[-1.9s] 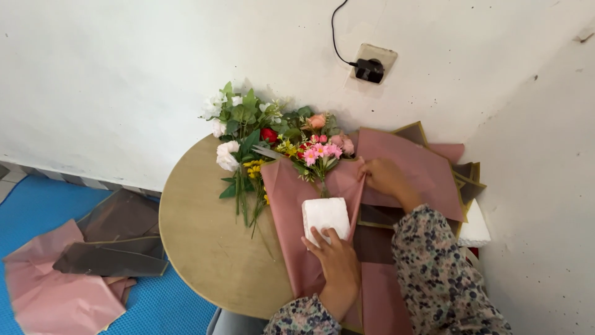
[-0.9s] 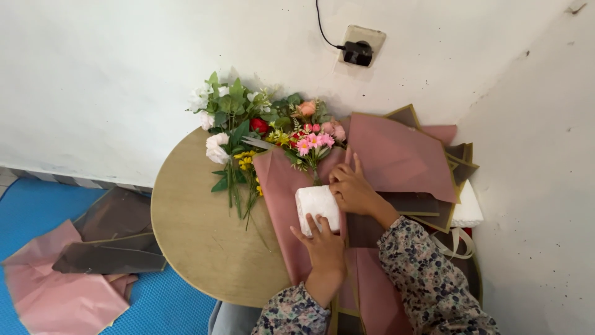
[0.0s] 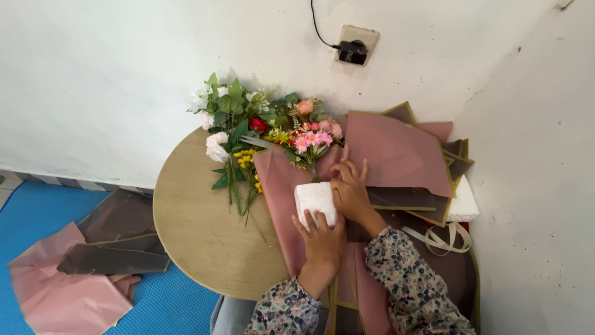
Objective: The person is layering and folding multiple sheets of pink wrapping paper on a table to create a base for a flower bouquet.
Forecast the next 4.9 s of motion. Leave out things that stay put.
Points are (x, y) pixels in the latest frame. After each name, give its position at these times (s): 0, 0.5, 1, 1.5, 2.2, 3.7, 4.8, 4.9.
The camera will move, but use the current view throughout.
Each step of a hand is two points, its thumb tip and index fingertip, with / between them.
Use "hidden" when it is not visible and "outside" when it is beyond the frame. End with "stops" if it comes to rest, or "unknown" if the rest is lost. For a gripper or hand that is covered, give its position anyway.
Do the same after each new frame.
pink wrapping paper sheet with gold edge: (287, 210) (288, 208) (288, 212) (303, 241) (286, 216) (313, 245) (322, 244) (325, 242)
left hand: (341, 234)/(342, 218) (350, 241)/(338, 220) (351, 242)/(327, 223) (347, 260)/(337, 265) (338, 231)/(330, 225) (310, 213)/(299, 206) (309, 220)/(290, 198) (312, 218)/(291, 199)
right hand: (335, 185)/(335, 191) (342, 205)/(341, 201) (337, 212)/(336, 209) (327, 218)/(333, 213) (341, 215)/(334, 212) (335, 209)/(328, 207) (330, 213)/(324, 212) (330, 213)/(324, 212)

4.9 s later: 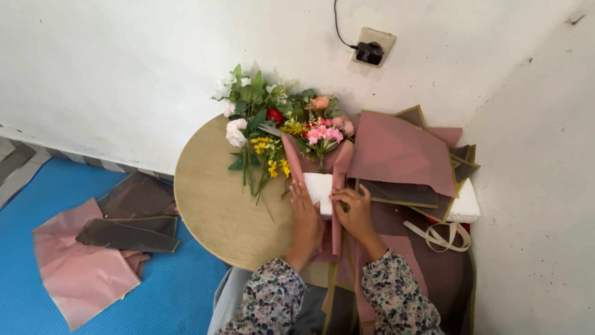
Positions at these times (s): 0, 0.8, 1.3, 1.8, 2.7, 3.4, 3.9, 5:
pink wrapping paper sheet with gold edge: (329, 226) (322, 231) (309, 219) (306, 203) (311, 225) (305, 194) (279, 188) (277, 196)
white foam block with pink flowers: (319, 186) (319, 186) (319, 186) (319, 186) (316, 185) (344, 185) (348, 187) (350, 189)
left hand: (318, 202)/(300, 184) (310, 203)/(313, 183) (302, 170)/(300, 158) (295, 129)/(291, 137) (291, 187)/(274, 180) (333, 232)/(321, 211) (208, 208)/(208, 208) (278, 213)/(270, 212)
right hand: (335, 201)/(330, 200) (329, 204)/(328, 200) (307, 212)/(328, 197) (308, 210)/(327, 199) (323, 220)/(333, 170) (351, 224)/(380, 173) (351, 225)/(379, 178) (349, 227)/(378, 178)

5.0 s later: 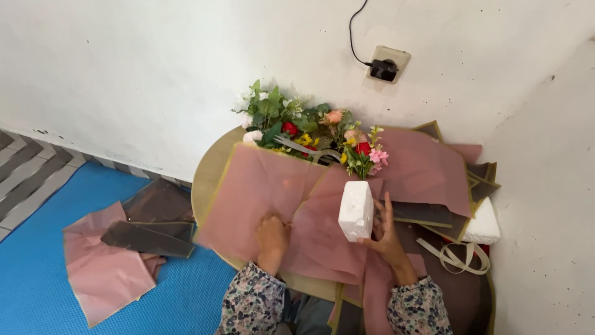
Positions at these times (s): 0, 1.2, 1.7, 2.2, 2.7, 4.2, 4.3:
pink wrapping paper sheet with gold edge: (288, 207) (298, 204) (299, 202) (304, 218) (317, 222) stops
white foam block with pink flowers: (357, 202) (407, 179) (407, 179) (407, 179) (407, 179) (442, 159) (430, 145)
left hand: (288, 223)/(281, 222) (283, 225)/(290, 217) (289, 231)/(289, 208) (289, 236)/(288, 211) (267, 227)/(268, 203) (347, 294)/(350, 265) (350, 293)/(353, 264)
right hand: (358, 241)/(390, 193) (310, 223)/(304, 221) (297, 231)/(300, 230) (390, 262)/(386, 259) (467, 282)/(459, 264) (447, 156)/(463, 150) (442, 146)/(461, 139)

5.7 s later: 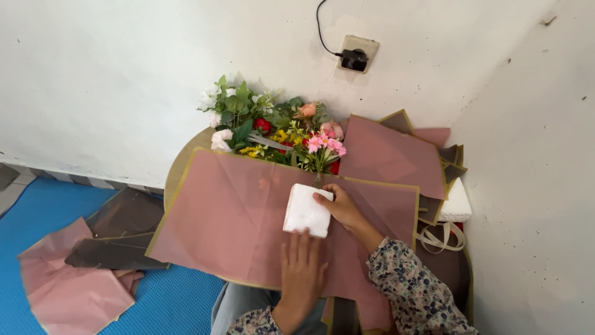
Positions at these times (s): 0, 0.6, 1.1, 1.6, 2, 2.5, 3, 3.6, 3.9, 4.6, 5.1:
pink wrapping paper sheet with gold edge: (279, 228) (279, 228) (278, 231) (268, 223) (266, 209) (285, 231) (279, 227) (275, 221) (289, 232) (301, 243) (296, 235)
white foam block with pink flowers: (310, 202) (309, 203) (310, 206) (300, 193) stops
left hand: (327, 264)/(318, 238) (332, 266)/(326, 237) (315, 243)/(318, 226) (301, 250)/(301, 243) (293, 219)/(280, 205) (289, 219)/(281, 204) (268, 226)/(267, 214) (191, 217)/(182, 223) (233, 245)/(232, 252) (278, 299)/(278, 294) (211, 262)/(216, 257)
right hand: (315, 195)/(321, 192) (388, 198)/(394, 200) (409, 216)/(412, 221) (307, 254)/(312, 259) (288, 260)/(294, 261) (317, 229)/(310, 217) (314, 230)/(310, 215) (314, 231)/(309, 214) (318, 229)/(305, 212) (337, 199)/(329, 214) (337, 231)/(340, 226)

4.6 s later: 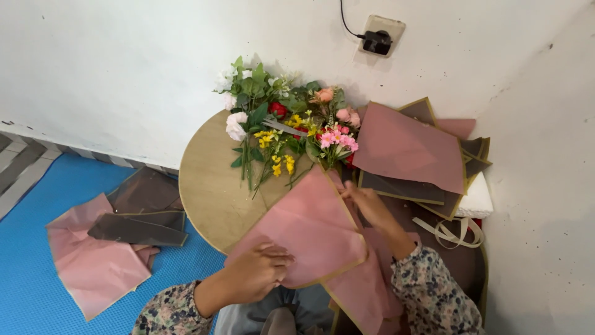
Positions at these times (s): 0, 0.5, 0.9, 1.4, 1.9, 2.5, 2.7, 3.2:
pink wrapping paper sheet with gold edge: (307, 231) (303, 222) (285, 221) (291, 229) (293, 219) (284, 219) (283, 222) (298, 202)
white foam block with pink flowers: (334, 152) (334, 152) (334, 152) (316, 194) (446, 158) (461, 175) stops
left hand: (281, 284)/(282, 279) (216, 244)/(222, 240) (176, 209)/(177, 219) (184, 216)/(187, 218) (177, 211)/(181, 213) (167, 216)/(166, 214) (181, 220)/(179, 211) (163, 203)/(167, 205)
right hand: (345, 188)/(337, 203) (344, 220)/(347, 215) (388, 235)/(390, 228) (317, 233)/(317, 172) (435, 186)/(431, 142) (408, 229)/(421, 248) (398, 233)/(411, 242) (430, 209)/(432, 212)

